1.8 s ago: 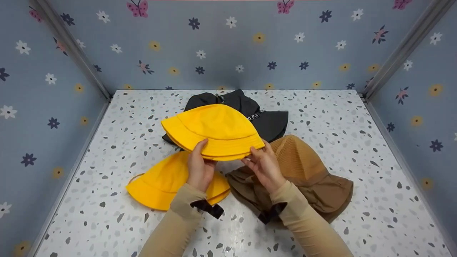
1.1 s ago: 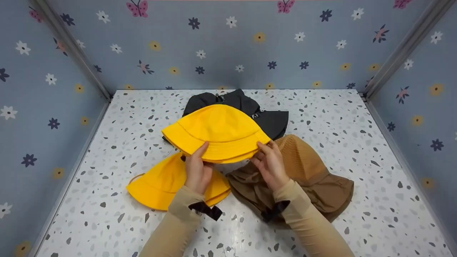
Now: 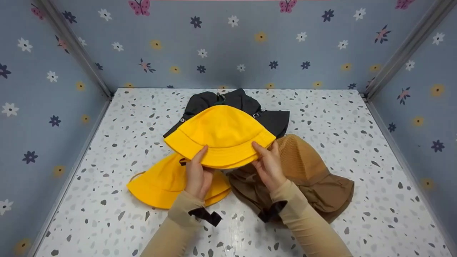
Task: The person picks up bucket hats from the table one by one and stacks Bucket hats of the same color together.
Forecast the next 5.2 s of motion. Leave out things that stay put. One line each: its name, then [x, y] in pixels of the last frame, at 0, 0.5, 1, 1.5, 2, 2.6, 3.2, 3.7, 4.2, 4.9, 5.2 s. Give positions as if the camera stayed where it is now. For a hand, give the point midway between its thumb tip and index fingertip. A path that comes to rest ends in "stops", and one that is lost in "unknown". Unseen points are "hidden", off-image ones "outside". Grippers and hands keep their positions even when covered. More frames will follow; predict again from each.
yellow bucket hat: [221, 136] [217, 140] [205, 145] [193, 152] [184, 161] [180, 172] [181, 176] [181, 176] [182, 176] [184, 177] [193, 176]
left hand: [201, 139] [188, 139] [167, 137] [151, 148] [138, 157] [135, 169] [138, 171] [139, 173] [142, 174] [148, 173] [162, 167]
right hand: [254, 134] [251, 135] [244, 140] [232, 147] [220, 155] [215, 163] [214, 167] [215, 169] stops

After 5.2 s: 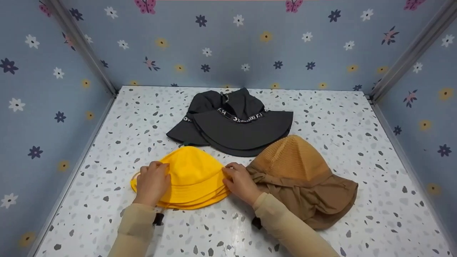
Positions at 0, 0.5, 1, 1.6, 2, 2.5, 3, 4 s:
black wide-brim bucket hat: [190, 123] [190, 123] [191, 122] [190, 122] [191, 121] [189, 118] [188, 111] [154, 113]
left hand: [165, 165] [169, 131] [162, 124] [164, 125] [175, 123] [161, 118] [153, 108] [115, 113]

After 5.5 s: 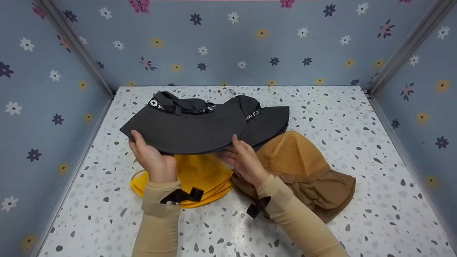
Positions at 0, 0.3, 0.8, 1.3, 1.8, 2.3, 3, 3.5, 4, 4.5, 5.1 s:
black wide-brim bucket hat: [186, 126] [192, 128] [198, 130] [207, 129] [211, 127] [214, 126] [215, 127] [216, 129] [220, 130] [223, 131] [226, 131]
left hand: [127, 124] [133, 125] [137, 128] [146, 126] [152, 125] [164, 127] [177, 133] [177, 132] [180, 130] [181, 131] [183, 130]
right hand: [223, 136] [226, 132] [230, 132] [237, 131] [239, 132] [239, 134] [240, 134] [243, 133] [251, 128] [256, 129] [257, 127]

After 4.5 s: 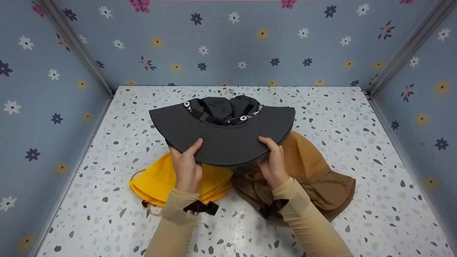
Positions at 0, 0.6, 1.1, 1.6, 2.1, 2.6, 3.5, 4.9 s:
black wide-brim bucket hat: [223, 131] [226, 131] [230, 129] [233, 124] [235, 119] [236, 115] [239, 117] [238, 123]
left hand: [181, 131] [183, 130] [183, 130] [189, 133] [190, 128] [192, 123] [198, 123] [197, 129]
right hand: [256, 129] [258, 128] [261, 127] [265, 122] [269, 122] [268, 114] [271, 120] [269, 126]

